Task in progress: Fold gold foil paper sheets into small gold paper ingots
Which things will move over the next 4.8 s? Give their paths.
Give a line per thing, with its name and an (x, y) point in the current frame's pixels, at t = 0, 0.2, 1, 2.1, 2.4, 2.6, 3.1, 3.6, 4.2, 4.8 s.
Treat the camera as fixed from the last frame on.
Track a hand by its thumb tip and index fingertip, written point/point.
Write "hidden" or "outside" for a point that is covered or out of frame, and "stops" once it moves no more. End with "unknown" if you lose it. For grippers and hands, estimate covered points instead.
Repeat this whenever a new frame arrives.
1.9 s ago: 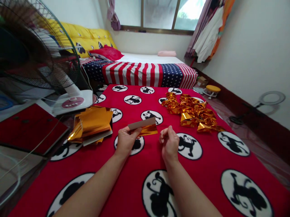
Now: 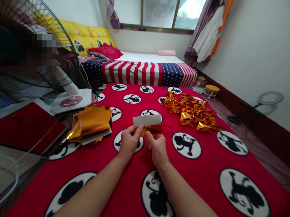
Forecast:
gold foil paper sheet: (148, 124) (153, 129) (148, 131) (152, 130) (151, 134) (151, 134) (148, 135) stops
left hand: (143, 127)/(143, 133) (147, 130)/(147, 135) (138, 125)/(135, 124) (144, 138)/(149, 136) (146, 141)/(152, 138) (146, 141)/(151, 142) (143, 142)/(147, 143) (146, 143)/(147, 144) stops

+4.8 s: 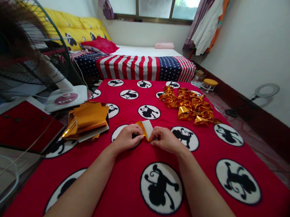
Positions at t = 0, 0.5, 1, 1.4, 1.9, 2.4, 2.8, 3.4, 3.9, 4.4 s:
right hand: (153, 142)/(150, 143) (153, 139)/(151, 140) (153, 140)/(152, 141) (153, 140)/(152, 141) (152, 140)/(152, 142) (152, 140)/(152, 142) (153, 140)/(152, 141) (152, 140)/(152, 141) (152, 139)/(151, 140) (147, 139)/(150, 140)

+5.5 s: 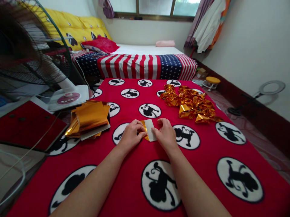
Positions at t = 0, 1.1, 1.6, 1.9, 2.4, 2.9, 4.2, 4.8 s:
gold foil paper sheet: (149, 130) (149, 128) (149, 128) (151, 125) stops
right hand: (153, 128)/(157, 123) (154, 129)/(156, 132) (155, 128)/(156, 130) (156, 126)/(157, 124) (159, 133)/(151, 130) (155, 133)/(150, 135) (152, 129)/(152, 131) (152, 129)/(153, 131)

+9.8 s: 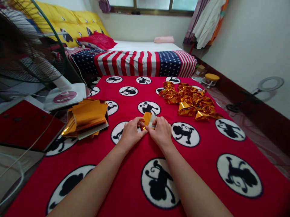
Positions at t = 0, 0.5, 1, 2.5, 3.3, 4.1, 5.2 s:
gold foil paper sheet: (149, 121) (148, 121) (148, 122) (145, 129) (147, 123) (145, 121) (143, 129)
left hand: (146, 131)/(146, 121) (142, 124)/(142, 119) (144, 126)/(143, 119) (143, 122)/(142, 118) (143, 122)/(144, 123) (141, 123)/(145, 123) (141, 138)/(143, 139)
right hand: (148, 125)/(154, 125) (147, 126)/(153, 125) (147, 126)/(153, 125) (151, 122)/(151, 120) (153, 122)/(152, 121) (151, 125)/(148, 121) (147, 137)/(144, 138)

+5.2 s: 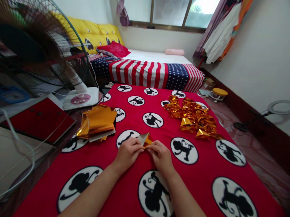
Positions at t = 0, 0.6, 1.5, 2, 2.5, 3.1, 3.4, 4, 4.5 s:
left hand: (143, 149)/(145, 149) (141, 147)/(141, 150) (142, 150)/(141, 153) (141, 149)/(139, 153) (141, 149)/(140, 153) (143, 149)/(145, 147) (144, 150)/(145, 147) (143, 150)/(145, 146) (148, 145)/(149, 142)
right hand: (149, 148)/(145, 149) (148, 145)/(147, 146) (147, 146)/(147, 148) (147, 145)/(148, 147) (147, 145)/(148, 147) (148, 145)/(149, 145) (149, 146)/(149, 145) (154, 139)/(155, 135) (154, 139)/(158, 134)

